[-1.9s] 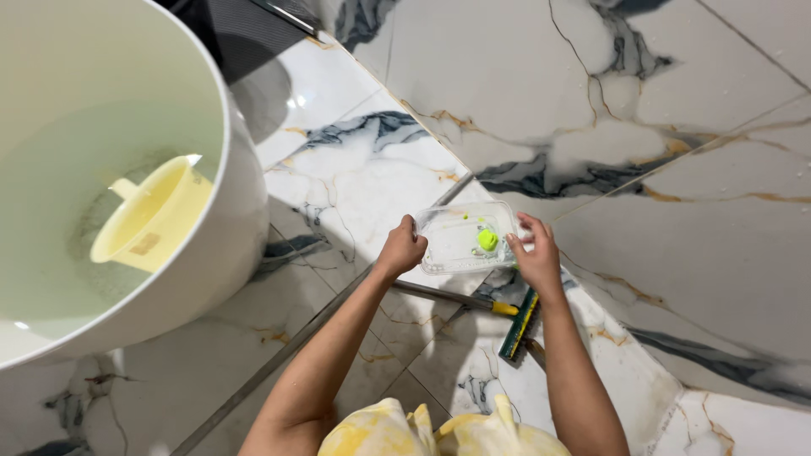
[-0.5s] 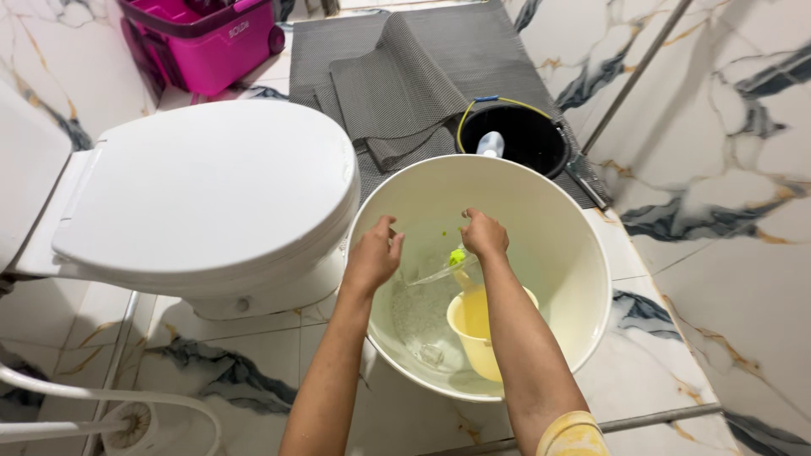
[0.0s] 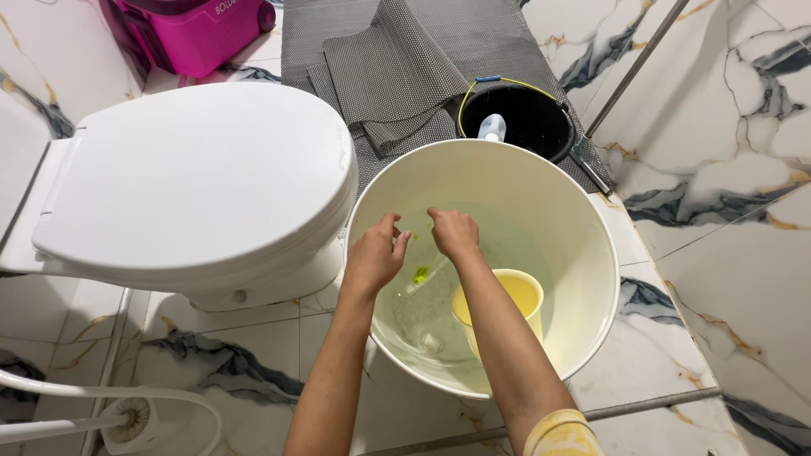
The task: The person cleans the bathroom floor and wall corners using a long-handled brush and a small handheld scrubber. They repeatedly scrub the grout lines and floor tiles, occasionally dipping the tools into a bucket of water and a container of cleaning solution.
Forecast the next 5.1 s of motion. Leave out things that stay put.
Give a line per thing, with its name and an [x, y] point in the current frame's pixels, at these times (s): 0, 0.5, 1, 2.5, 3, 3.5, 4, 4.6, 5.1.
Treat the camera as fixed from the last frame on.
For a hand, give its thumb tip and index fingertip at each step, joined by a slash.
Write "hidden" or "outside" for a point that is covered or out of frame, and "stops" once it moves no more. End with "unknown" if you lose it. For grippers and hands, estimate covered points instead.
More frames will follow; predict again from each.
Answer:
clear plastic container: [427, 260] [456, 253] [457, 241] [430, 317] [432, 323] [426, 328] [422, 333] [420, 343] [414, 334]
left hand: [407, 235]/[397, 220] [400, 219]/[385, 199] [410, 231]/[394, 216] [386, 245]/[384, 211] [384, 249]/[380, 216] [387, 253]/[380, 221] [377, 252]/[375, 222] stops
right hand: [442, 229]/[433, 218] [502, 236]/[491, 218] [504, 225]/[494, 207] [430, 283]/[423, 266] [429, 284]/[419, 268] [419, 286]/[409, 266] [414, 307]/[403, 287] [406, 309]/[400, 302] [431, 297]/[412, 289]

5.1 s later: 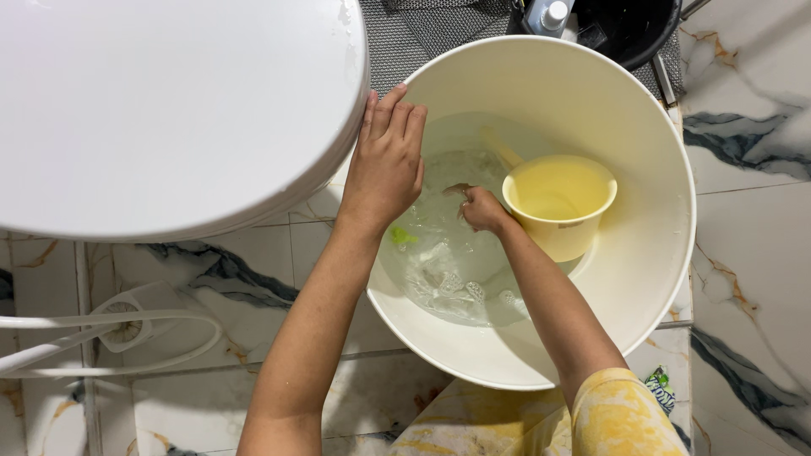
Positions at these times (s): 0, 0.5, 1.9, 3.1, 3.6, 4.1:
clear plastic container: [437, 243] [438, 245] [443, 260] outside outside outside
left hand: [411, 151]/[419, 107] [409, 154]/[418, 114] [412, 147]/[419, 109] outside outside [638, 448]/[650, 439]
right hand: [467, 207]/[446, 192] [469, 209]/[448, 199] [484, 217]/[457, 204] outside outside outside

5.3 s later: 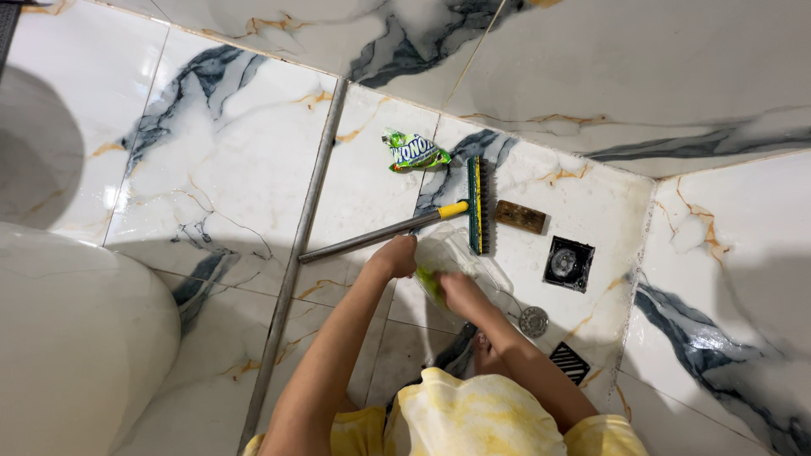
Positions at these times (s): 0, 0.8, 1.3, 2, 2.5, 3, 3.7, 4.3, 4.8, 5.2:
yellow plastic water dipper: outside outside outside outside outside outside [7, 351] outside outside outside
left hand: [409, 267]/[409, 255] [411, 266]/[409, 255] [410, 264]/[408, 257] [404, 268]/[406, 257] [389, 218]/[393, 213] outside outside outside outside unknown
right hand: [445, 285]/[428, 278] [466, 288]/[457, 290] [432, 290]/[411, 264] [438, 271]/[424, 272] [441, 278]/[431, 273] [424, 258]/[412, 241] [440, 259]/[426, 245] [439, 269]/[427, 255] [464, 262]/[450, 249] [486, 253]/[469, 245]

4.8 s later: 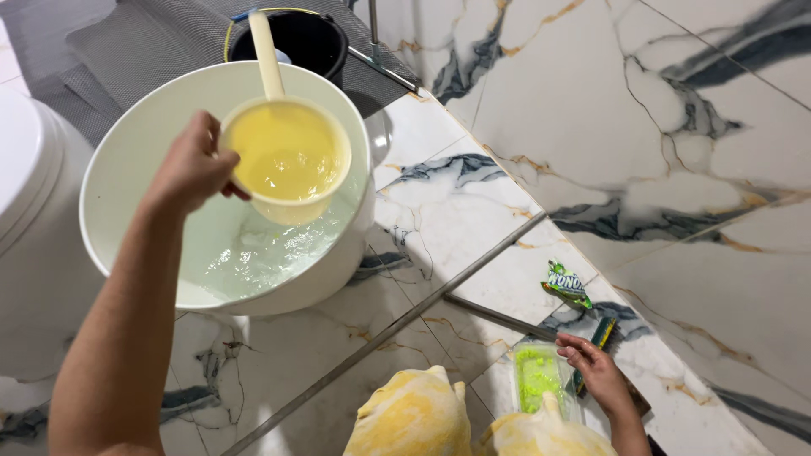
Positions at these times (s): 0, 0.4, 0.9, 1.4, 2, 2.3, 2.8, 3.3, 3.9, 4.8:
yellow plastic water dipper: [286, 158] [408, 132] [609, 247] [584, 287] [576, 298] [582, 275] [486, 135] [266, 117] [330, 174] hidden
left hand: [233, 151]/[224, 141] [358, 111]/[348, 90] [579, 219]/[587, 203] [567, 272]/[582, 257] [569, 290]/[583, 272] [557, 254]/[566, 240] [446, 122]/[451, 116] [266, 113]/[258, 106] [417, 171]/[412, 160] [489, 245]/[484, 227]
right hand: [571, 354]/[564, 341] [597, 350]/[585, 340] [613, 307]/[599, 300] [597, 318]/[582, 314] [564, 346]/[558, 342] [572, 364]/[572, 343] [540, 367]/[535, 353] [549, 389]/[536, 369] [587, 358]/[580, 340] [600, 362]/[609, 345]

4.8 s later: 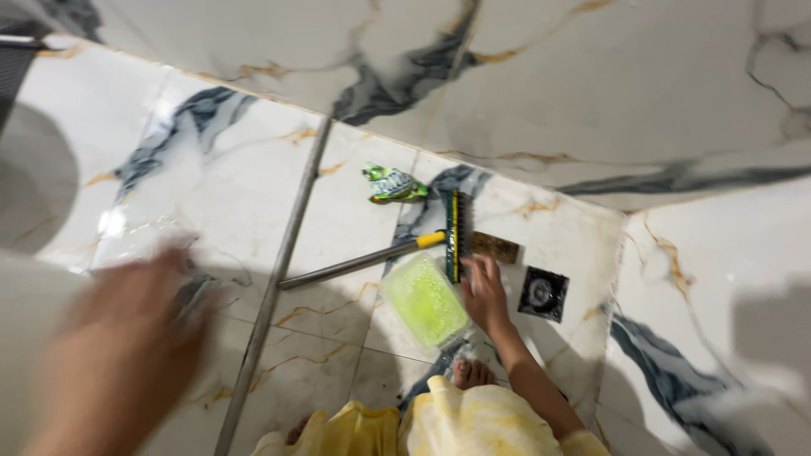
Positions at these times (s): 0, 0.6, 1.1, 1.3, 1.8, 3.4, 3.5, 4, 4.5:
small wooden scrub brush: [495, 248] [495, 248] [499, 258] [426, 304] [564, 292] [542, 197] [589, 215] [543, 211] [546, 198]
left hand: [255, 301]/[236, 277] [318, 273]/[325, 258] [317, 261]/[322, 244] [332, 247]/[339, 226] [422, 208]/[439, 184] [318, 217]/[329, 203] [300, 215]/[308, 201] [274, 210]/[279, 202] [278, 212]/[282, 203]
right hand: [464, 276]/[464, 258] [464, 272]/[465, 261] [485, 268]/[493, 239] [431, 314]/[426, 284] [562, 296]/[577, 277] [546, 193]/[539, 188] [585, 205]/[582, 200] [548, 217]/[541, 193] [542, 213]/[549, 197]

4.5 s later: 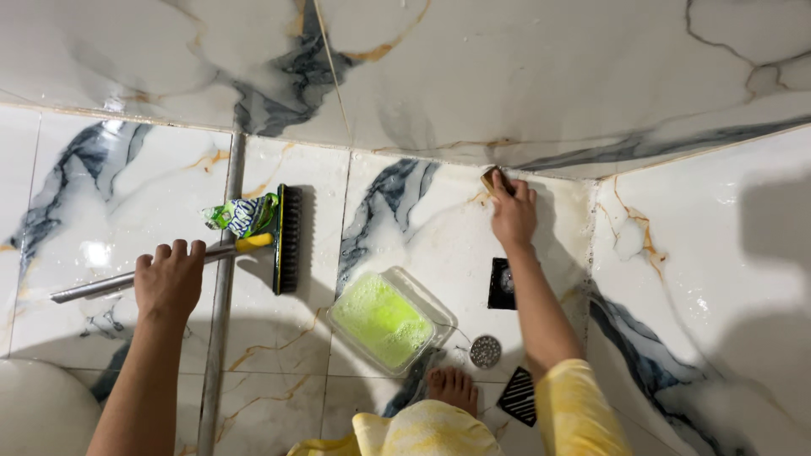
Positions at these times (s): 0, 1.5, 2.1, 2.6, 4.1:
small wooden scrub brush: [497, 185] [570, 245] [571, 314] [570, 355] outside
left hand: [191, 263]/[196, 250] [279, 240]/[280, 224] [335, 239]/[343, 225] [343, 240]/[344, 227] [406, 183]/[422, 157]
right hand: [492, 207]/[497, 188] [561, 270]/[570, 236] [556, 333]/[572, 304] [554, 361]/[571, 339] outside

